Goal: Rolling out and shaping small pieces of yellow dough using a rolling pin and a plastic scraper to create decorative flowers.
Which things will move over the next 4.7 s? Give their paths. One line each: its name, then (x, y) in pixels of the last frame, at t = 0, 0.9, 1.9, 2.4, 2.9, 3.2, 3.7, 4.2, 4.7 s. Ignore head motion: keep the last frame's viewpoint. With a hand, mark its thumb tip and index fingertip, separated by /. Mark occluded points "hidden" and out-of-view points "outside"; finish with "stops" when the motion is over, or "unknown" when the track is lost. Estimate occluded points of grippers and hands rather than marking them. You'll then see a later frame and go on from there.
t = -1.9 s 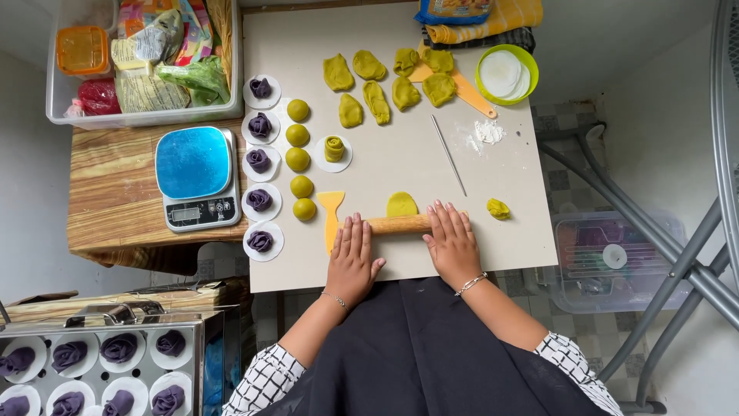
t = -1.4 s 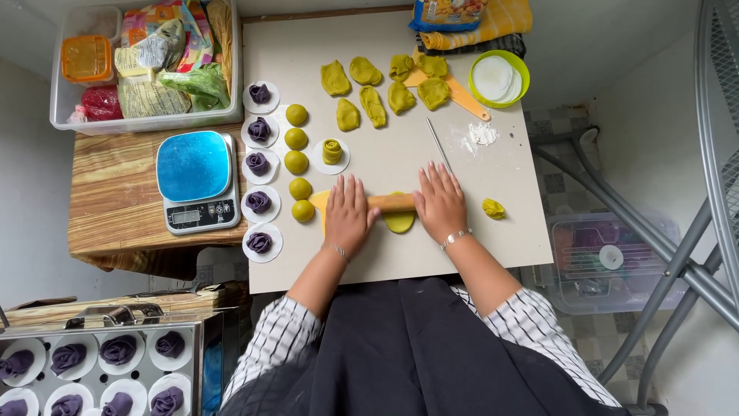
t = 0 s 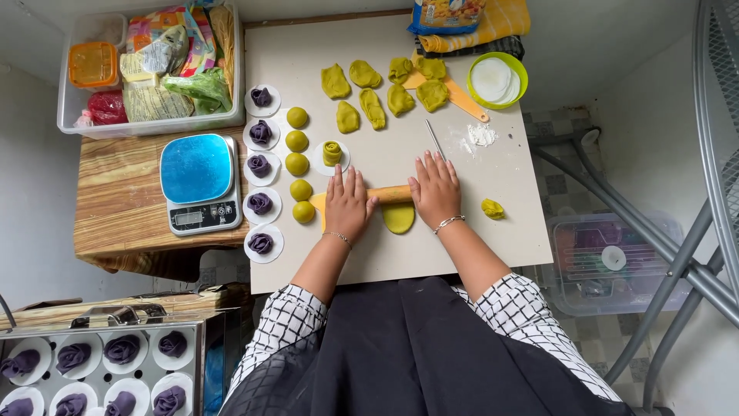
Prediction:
wooden rolling pin: (391, 194) (399, 203) (403, 230) (398, 213) (397, 209) (395, 213) (395, 200) (397, 221) (393, 197)
left hand: (378, 198)/(358, 174) (378, 194)/(367, 174) (385, 264)/(376, 230) (383, 222)/(365, 196) (380, 212)/(361, 188) (381, 226)/(363, 198) (377, 197)/(359, 175) (380, 251)/(366, 219) (373, 192)/(354, 169)
right hand: (409, 180)/(417, 160) (421, 183)/(424, 164) (427, 250)/(432, 220) (421, 211)/(428, 185) (419, 203)/(427, 176) (421, 213)/(427, 185) (415, 187)/(422, 165) (423, 236)/(430, 207) (413, 185)/(420, 162)

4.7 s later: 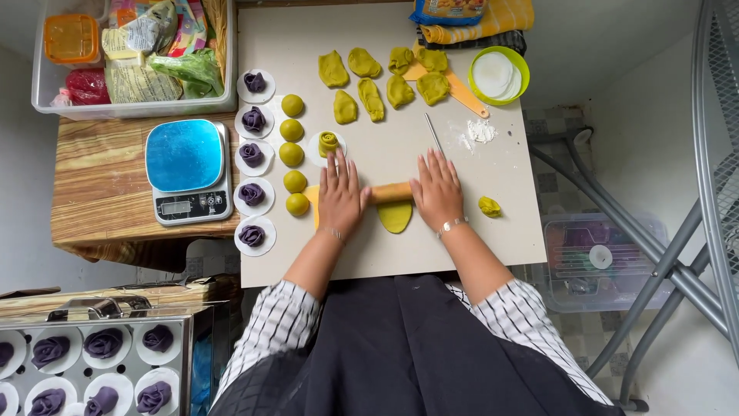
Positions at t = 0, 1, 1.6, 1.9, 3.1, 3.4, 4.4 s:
wooden rolling pin: (390, 193) (394, 216) (390, 197) (392, 209) (388, 194) (390, 208) (390, 197)
left hand: (371, 188)/(351, 162) (373, 252)/(362, 218) (372, 210)/(355, 181) (373, 239)/(358, 205) (370, 207)/(352, 178) (368, 236)/(355, 210) (371, 188)/(354, 164)
right hand: (411, 181)/(419, 158) (419, 242)/(426, 212) (410, 206)/(422, 179) (413, 232)/(425, 200) (410, 207)/(421, 179) (420, 235)/(426, 207) (414, 180)/(424, 156)

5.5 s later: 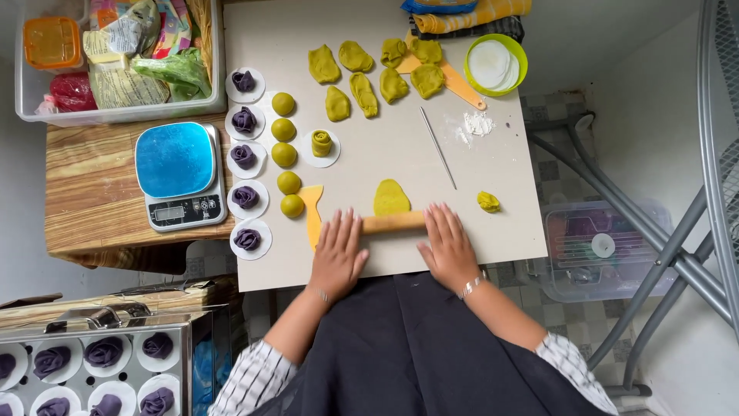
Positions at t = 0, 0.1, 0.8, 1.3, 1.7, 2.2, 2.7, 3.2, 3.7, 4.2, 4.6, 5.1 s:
wooden rolling pin: (390, 222) (392, 228) (392, 226) (387, 198) (390, 217) (388, 213) (385, 189) (388, 210) (385, 204) (381, 179) (385, 208) (381, 182)
left hand: (368, 251)/(360, 218) (367, 266)/(360, 232) (371, 262)/(361, 226) (367, 201)/(352, 175) (370, 248)/(359, 214) (370, 240)/(355, 207) (367, 187)/(347, 163) (368, 241)/(355, 207) (368, 230)/(350, 198) (363, 177)/(343, 154) (367, 247)/(351, 212) (363, 190)/(344, 165)
right hand: (417, 243)/(424, 212) (421, 255)/(426, 223) (419, 255)/(427, 223) (413, 197)/(419, 171) (418, 240)/(424, 208) (415, 230)/(422, 199) (409, 177)/(415, 154) (414, 230)/(422, 198) (411, 219)/(418, 189) (405, 166)/(415, 145) (414, 231)/(422, 201) (406, 181)/(417, 155)

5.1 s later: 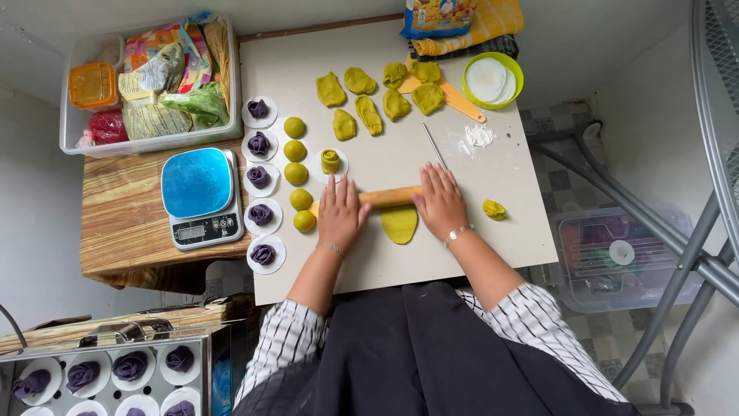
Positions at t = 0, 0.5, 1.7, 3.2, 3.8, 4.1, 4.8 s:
wooden rolling pin: (388, 198) (387, 201) (391, 203) (391, 204) (392, 206) (394, 215) (391, 216)
orange plastic scraper: (315, 213) (315, 213) (318, 222) (354, 177) stops
left hand: (371, 205)/(352, 183) (371, 218)/(352, 190) (337, 266)/(328, 244) (359, 227)/(342, 207) (361, 218)/(358, 199) (375, 229)/(361, 212) (377, 231)/(362, 202)
right hand: (412, 195)/(422, 170) (414, 205)/(423, 177) (419, 220)/(428, 199) (419, 219)/(428, 199) (424, 218)/(427, 201) (422, 218)/(426, 206) (414, 209)/(417, 185)

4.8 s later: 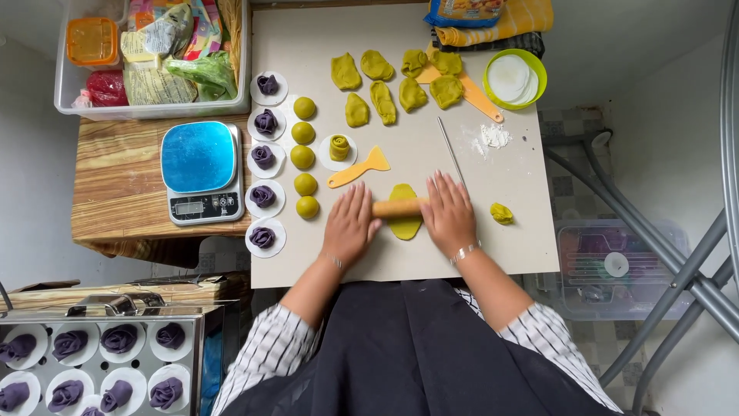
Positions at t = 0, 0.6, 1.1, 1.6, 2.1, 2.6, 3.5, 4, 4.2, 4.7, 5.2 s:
wooden rolling pin: (398, 209) (399, 200) (401, 209) (403, 225) (403, 218) (401, 206) (400, 210) (400, 210) (399, 208) (399, 211) (401, 226)
left hand: (382, 223)/(369, 192) (382, 203)/(368, 173) (375, 197)/(366, 198) (384, 232)/(370, 201) (383, 218)/(370, 190) (382, 194)/(364, 168) (378, 201)/(363, 173) (377, 207)/(362, 177) (378, 201)/(364, 173) (380, 212)/(364, 182) (381, 249)/(366, 215)
right hand: (423, 204)/(427, 180) (420, 200)/(429, 175) (425, 188)/(432, 168) (428, 226)/(434, 200) (428, 209)/(435, 185) (428, 183)/(436, 161) (427, 194)/(432, 173) (426, 194)/(432, 170) (427, 192)/(432, 170) (424, 200)/(429, 176) (428, 234)/(434, 208)

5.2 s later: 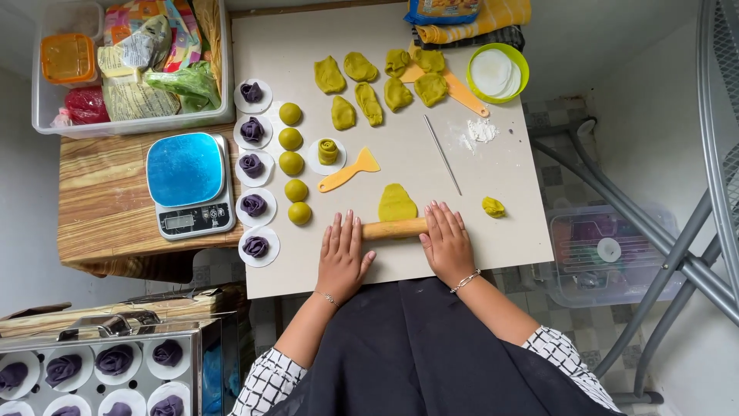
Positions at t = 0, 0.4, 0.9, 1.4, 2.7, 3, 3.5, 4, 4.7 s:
wooden rolling pin: (394, 229) (387, 200) (389, 213) (391, 221) (386, 204) (388, 213) (386, 208) (382, 184) (383, 181)
left hand: (375, 253)/(358, 221) (366, 189)/(347, 164) (371, 221)/(353, 191) (371, 243)/(356, 212) (366, 208)/(350, 180) (369, 233)/(352, 201) (367, 225)/(349, 195) (361, 179)/(340, 150) (360, 177)/(338, 149)
right hand: (421, 235)/(425, 209) (411, 173)/(416, 152) (414, 206)/(421, 182) (417, 225)/(422, 200) (410, 195)/(416, 171) (413, 216)/(420, 189) (413, 204)/(419, 179) (407, 157)/(415, 131) (405, 155)/(412, 133)

